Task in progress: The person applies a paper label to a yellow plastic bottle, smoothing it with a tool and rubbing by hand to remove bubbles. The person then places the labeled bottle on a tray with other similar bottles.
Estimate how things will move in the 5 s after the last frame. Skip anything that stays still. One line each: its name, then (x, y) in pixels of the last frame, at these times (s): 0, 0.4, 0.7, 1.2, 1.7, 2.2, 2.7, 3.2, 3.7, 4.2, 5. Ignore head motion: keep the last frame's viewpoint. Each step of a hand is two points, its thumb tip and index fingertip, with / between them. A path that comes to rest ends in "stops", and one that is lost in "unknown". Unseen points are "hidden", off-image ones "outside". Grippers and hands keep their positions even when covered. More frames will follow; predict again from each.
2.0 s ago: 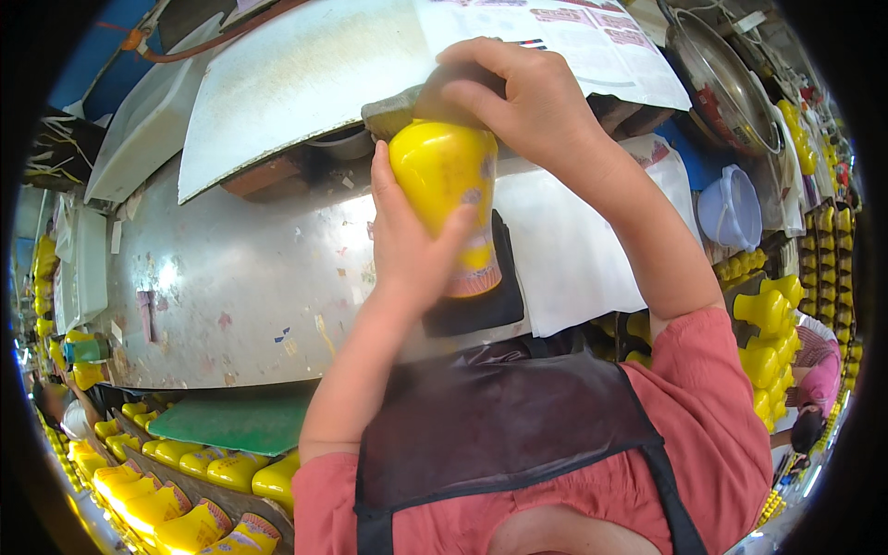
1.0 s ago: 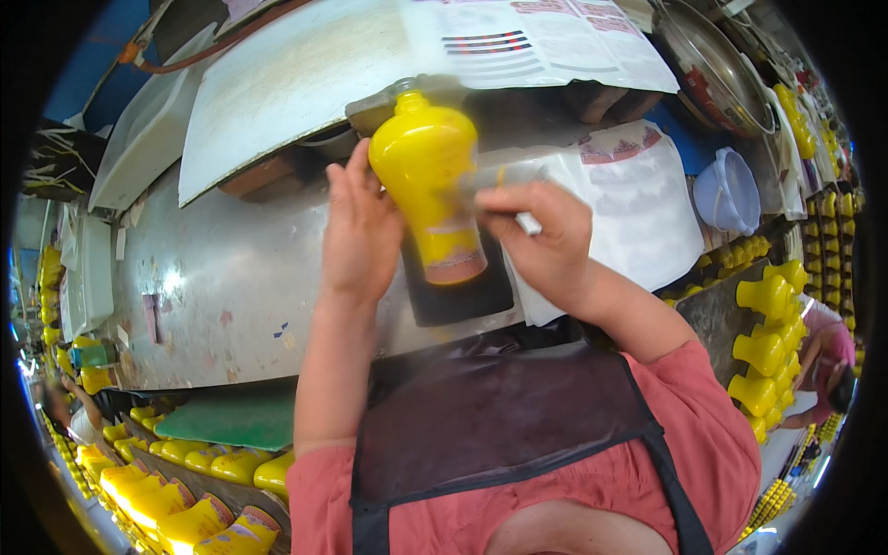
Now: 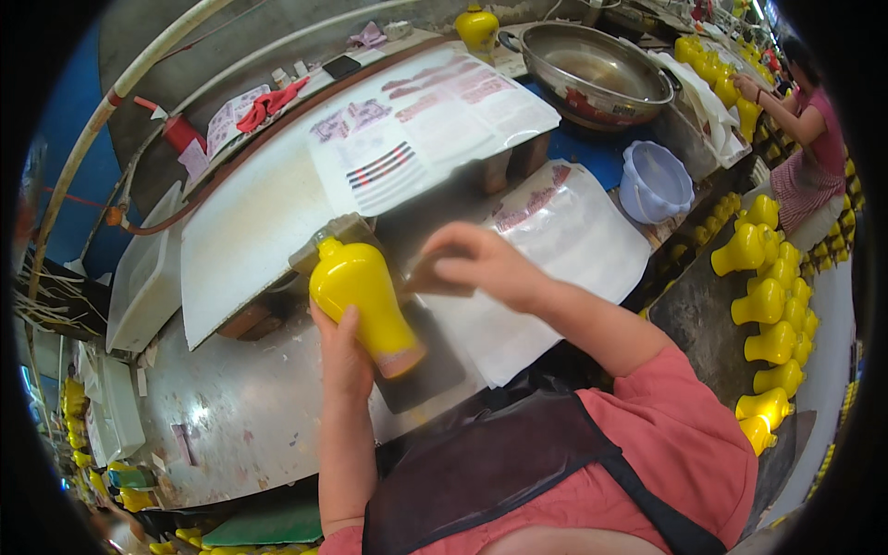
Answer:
brown scraper tool: (436, 279) (586, 123) (500, 131) (514, 172) (497, 182) (517, 209) (518, 194) (456, 211) hidden hidden (436, 310)
label decal with red characters: (416, 108) (416, 108) (416, 108) (432, 118) (430, 122) (449, 135) (446, 146) (357, 234) (352, 295) (359, 300) (360, 293)
left hand: (355, 306)/(318, 279) (366, 316)/(322, 289) (371, 325)/(318, 295) (378, 325)/(321, 293) (374, 316)/(321, 287) (375, 312)/(317, 284) (341, 302)/(319, 280) (355, 308)/(338, 271) (342, 276)/(306, 254) (362, 301)/(308, 273) (369, 319)/(314, 292)
right hand: (441, 268)/(426, 255) (560, 79)/(559, 81) (470, 100)/(459, 94) (476, 136)/(466, 135) (469, 138)/(455, 135) (490, 168)/(476, 155) (480, 154)/(475, 148) (370, 183)/(379, 192) (399, 336)/(378, 319) (424, 362)/(399, 354) (369, 279)/(346, 235)

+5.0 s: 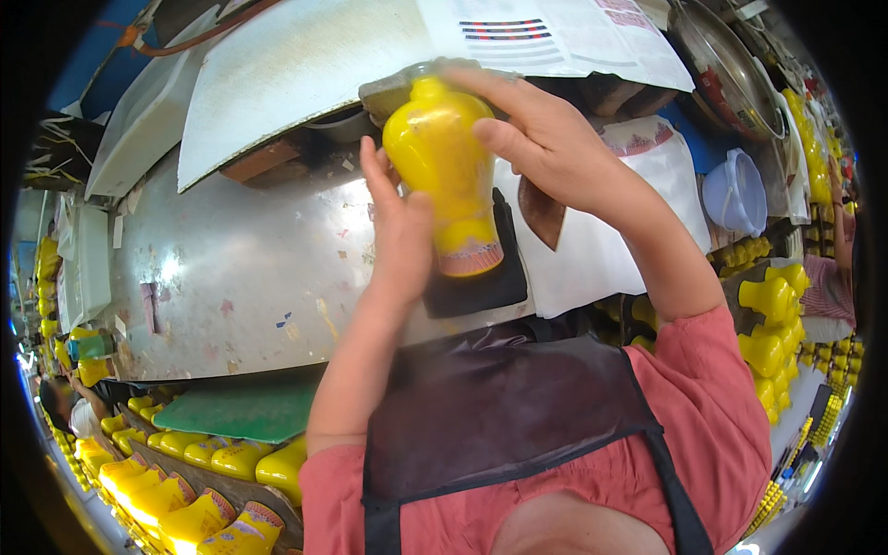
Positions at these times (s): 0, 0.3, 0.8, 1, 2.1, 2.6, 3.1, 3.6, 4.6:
brown scraper tool: (541, 211) (544, 254) (521, 263) (518, 265) (551, 217) (553, 217) (553, 216) (555, 245) (536, 245)
label decal with red characters: (450, 155) (447, 155) (445, 152) (446, 154) (487, 140) (501, 135) (500, 135) (405, 173) (424, 158)
left hand: (444, 192)/(369, 141) (419, 198)/(377, 149) (444, 201)/(377, 147) (448, 201)/(377, 147) (435, 159)/(395, 128) (390, 136)/(400, 116) (378, 147)/(396, 115) (355, 134)/(412, 113) (360, 150)/(376, 121)
right hand: (472, 142)/(454, 81) (493, 201)/(496, 117) (473, 192)/(492, 120) (468, 195)/(488, 123) (515, 130)/(472, 153) (523, 116)/(468, 158) (521, 117)/(471, 151) (526, 159)/(490, 123) (490, 163)/(485, 114)

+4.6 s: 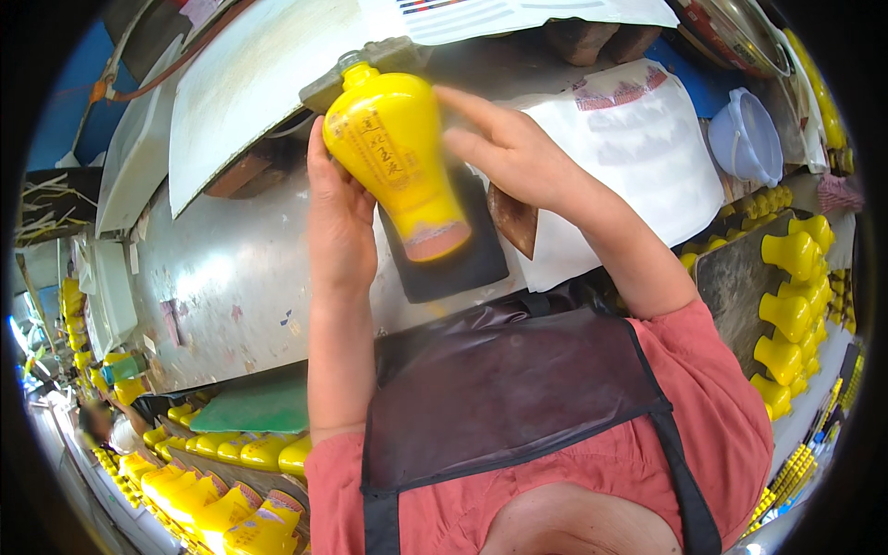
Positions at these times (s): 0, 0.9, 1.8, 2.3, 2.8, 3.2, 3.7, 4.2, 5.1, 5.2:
brown scraper tool: (512, 218) (496, 223) (474, 189) (491, 216) (491, 217) (492, 216) (500, 200) (489, 185) (407, 217) (412, 237)
label decal with red characters: (377, 147) (390, 138) (386, 140) (394, 141) (395, 139) (396, 137) (398, 138) (390, 138) stops
left hand: (305, 156)/(329, 118) (386, 163)/(326, 119) (411, 162)/(347, 102) (408, 182)/(329, 115) (412, 181)/(330, 114) (414, 180)/(331, 115) (411, 179)/(322, 114) (423, 156)/(352, 95) (361, 175)/(318, 121) (352, 184)/(318, 128)
right hand: (445, 139)/(438, 87) (418, 170)/(446, 79) (407, 133)/(364, 92) (432, 161)/(418, 61) (427, 173)/(423, 65) (431, 171)/(423, 66) (440, 142)/(421, 56) (414, 135)/(369, 95) (435, 205)/(414, 212) (440, 240)/(424, 252)

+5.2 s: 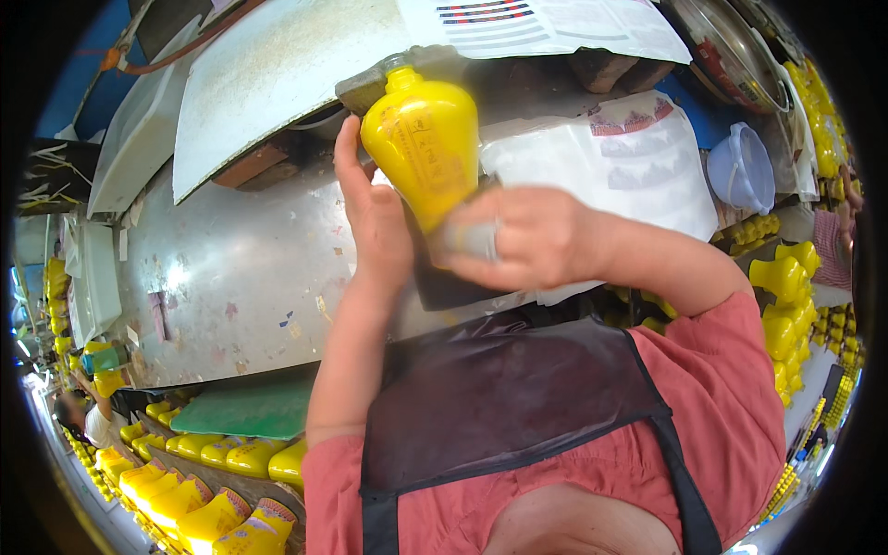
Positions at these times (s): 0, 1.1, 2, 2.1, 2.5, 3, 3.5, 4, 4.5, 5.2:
yellow bottle: (427, 155) (433, 161) (439, 167) (439, 167) (439, 168) (443, 166) (446, 170) (441, 167) (443, 152) (436, 167)
brown scraper tool: (444, 243) (458, 88) (507, 205) (508, 206) (507, 208) (415, 59) (392, 86) (417, 135) (449, 161) (480, 188)
label decal with red characters: (423, 144) (435, 147) (440, 171) (438, 172) (442, 168) (448, 155) (459, 163) (444, 166) (450, 151) (429, 153)
left hand: (388, 184)/(347, 125) (426, 169)/(347, 117) (397, 117)/(397, 98) (389, 119)/(395, 101) (397, 124)/(393, 98) (409, 141)/(385, 101) (434, 124)/(365, 87) (398, 95)/(384, 73) (394, 89)/(387, 73) (377, 119)/(382, 93)
right hand: (470, 247)/(456, 258) (461, 105)/(454, 67) (441, 147)/(418, 89) (441, 147)/(418, 87) (447, 149)/(421, 85) (425, 62)/(397, 33) (399, 74)/(384, 59) (465, 164)/(423, 158) (462, 283)/(445, 268) (504, 198)/(505, 196)

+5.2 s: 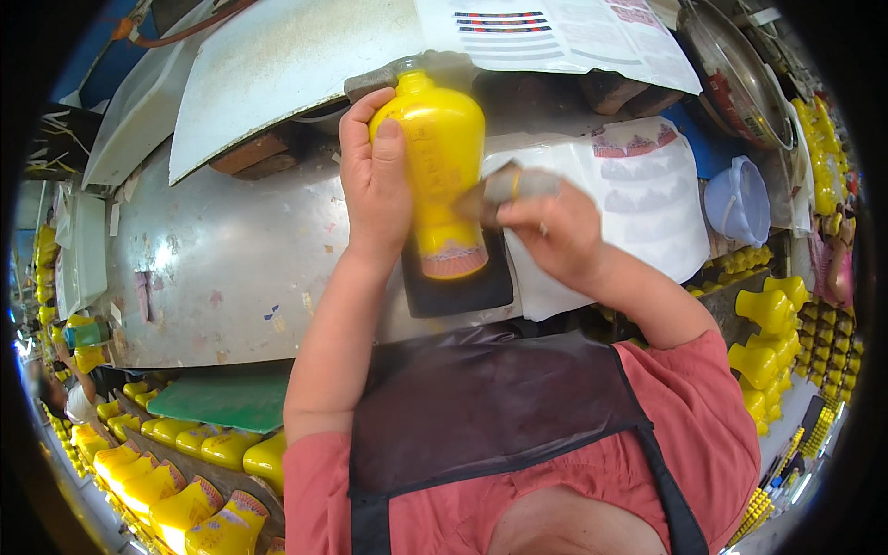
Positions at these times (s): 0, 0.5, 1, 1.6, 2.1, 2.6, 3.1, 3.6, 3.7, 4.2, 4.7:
yellow bottle: (437, 173) (434, 174) (441, 172) (449, 179) (445, 173) (443, 168) (431, 153) (450, 187) (450, 185) (439, 175) (438, 174)
brown scraper tool: (479, 200) (475, 168) (448, 66) (398, 88) (471, 93) (512, 118) (462, 115) (409, 115) (403, 98) (546, 104) (537, 92)
label decal with red characters: (431, 160) (427, 149) (433, 153) (454, 165) (441, 155) (439, 155) (435, 145) (453, 174) (453, 168) (442, 164) (440, 162)
left hand: (383, 120)/(390, 93) (370, 123)/(386, 98) (396, 135)/(379, 95) (428, 129)/(364, 84) (401, 93)/(395, 79) (371, 89)/(395, 82) (320, 125)/(392, 88) (442, 155)/(376, 107) (445, 153)/(371, 102) (387, 116)/(396, 97) (389, 102)/(391, 84)
right hand: (502, 211)/(504, 210) (470, 167)/(482, 136) (447, 55)/(439, 35) (401, 69)/(400, 60) (472, 66)/(465, 43) (510, 124)/(518, 107) (437, 250)/(401, 247) (410, 90)/(404, 77) (406, 75)/(402, 63) (538, 47)/(544, 47) (517, 37)/(517, 31)

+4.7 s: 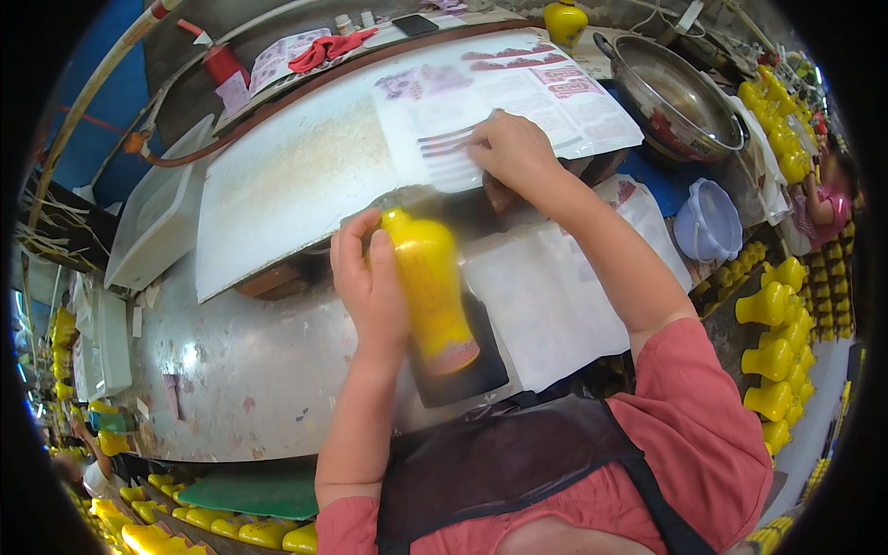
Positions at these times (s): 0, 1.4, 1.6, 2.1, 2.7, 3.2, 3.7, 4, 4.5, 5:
yellow bottle: (427, 287) (426, 289) (426, 289) (436, 303) (439, 314) (442, 317) (441, 315) (439, 314) (441, 315) (441, 322)
brown scraper tool: (499, 194) (502, 279) (480, 270) (509, 302) (517, 329) (523, 331) (538, 304) (525, 322) (532, 315) (534, 328)
label decal with red characters: (427, 277) (422, 280) (422, 280) (439, 317) (443, 338) (445, 346) (444, 344) (443, 343) (446, 343) (444, 352)
thin dark striped decal strip: (448, 135) (419, 235) (407, 225) (414, 255) (428, 278) (430, 291) (432, 286) (428, 284) (432, 285) (428, 299)
left hand: (378, 237)/(378, 219) (398, 239)/(393, 248) (383, 226)/(379, 239) (388, 257)/(385, 257) (400, 272)/(391, 276) (403, 285)/(393, 285) (401, 281)/(395, 280) (401, 278)/(395, 277) (401, 280)/(395, 278) (404, 290)/(395, 287)
right hand: (474, 149)/(473, 141) (440, 224)/(439, 233) (429, 218)/(439, 223) (445, 239)/(455, 238) (457, 262)/(466, 258) (463, 264)/(465, 263) (463, 238)/(439, 223) (443, 264)/(440, 250) (453, 252)/(440, 247) (448, 288)/(437, 255)

